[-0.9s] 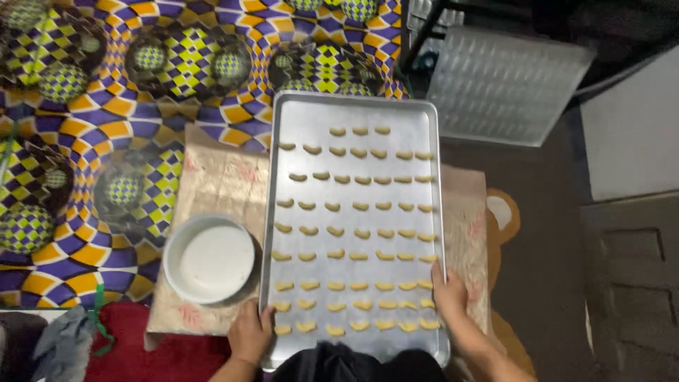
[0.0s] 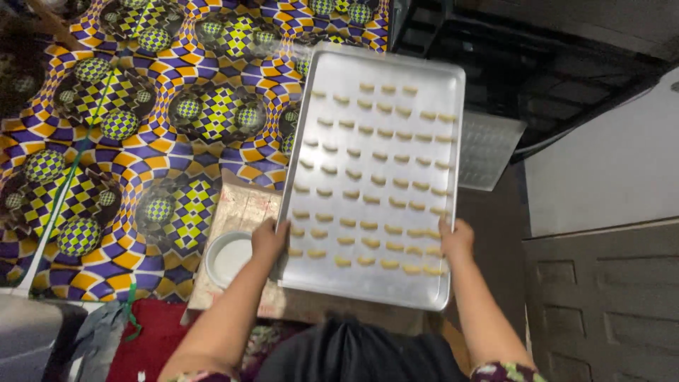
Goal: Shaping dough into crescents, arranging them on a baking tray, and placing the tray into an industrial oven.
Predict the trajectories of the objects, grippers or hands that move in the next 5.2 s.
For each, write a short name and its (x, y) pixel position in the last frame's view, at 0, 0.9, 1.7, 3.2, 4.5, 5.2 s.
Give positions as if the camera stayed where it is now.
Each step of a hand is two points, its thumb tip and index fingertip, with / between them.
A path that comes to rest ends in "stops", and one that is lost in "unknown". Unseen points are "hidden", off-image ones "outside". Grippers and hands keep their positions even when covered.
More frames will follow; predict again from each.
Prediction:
metal baking tray with dough crescents: (375, 172) (351, 147) (285, 97) (324, 76) (333, 61) (351, 33)
left hand: (288, 223)/(279, 231) (252, 223)/(241, 232) (195, 197)/(179, 213) (216, 148)/(212, 153) (232, 109)/(222, 117) (233, 55)/(224, 65)
right hand: (441, 222)/(444, 230) (449, 197)/(453, 201) (418, 159)/(422, 162) (411, 159)/(412, 159) (407, 127)/(409, 131) (428, 107)/(428, 114)

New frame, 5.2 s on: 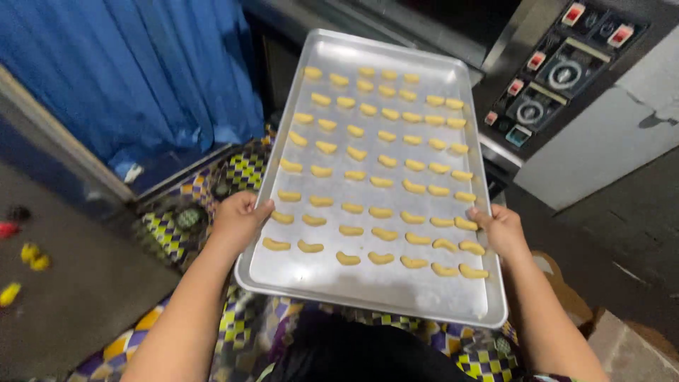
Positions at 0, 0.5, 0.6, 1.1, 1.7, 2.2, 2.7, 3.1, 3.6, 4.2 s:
metal baking tray with dough crescents: (380, 161) (386, 143) (389, 135) (391, 96) (361, 55) (361, 15) outside outside (355, 14) (355, 14)
left hand: (270, 206)/(261, 216) (272, 169)/(262, 179) (277, 160)/(267, 168) (289, 132)/(280, 141) (290, 128)/(284, 126) (307, 100)/(297, 93) (320, 62)/(312, 53) (320, 68)/(313, 54) (303, 147)/(305, 142) (305, 185)/(297, 180)
right hand: (471, 212)/(475, 219) (484, 185)/(486, 200) (494, 180)/(494, 189) (441, 216)/(445, 213) (398, 162)/(406, 156) (408, 87)/(406, 91) (412, 40)/(409, 39) (388, 68)/(390, 40) (383, 182)/(369, 171) (387, 204)/(392, 196)

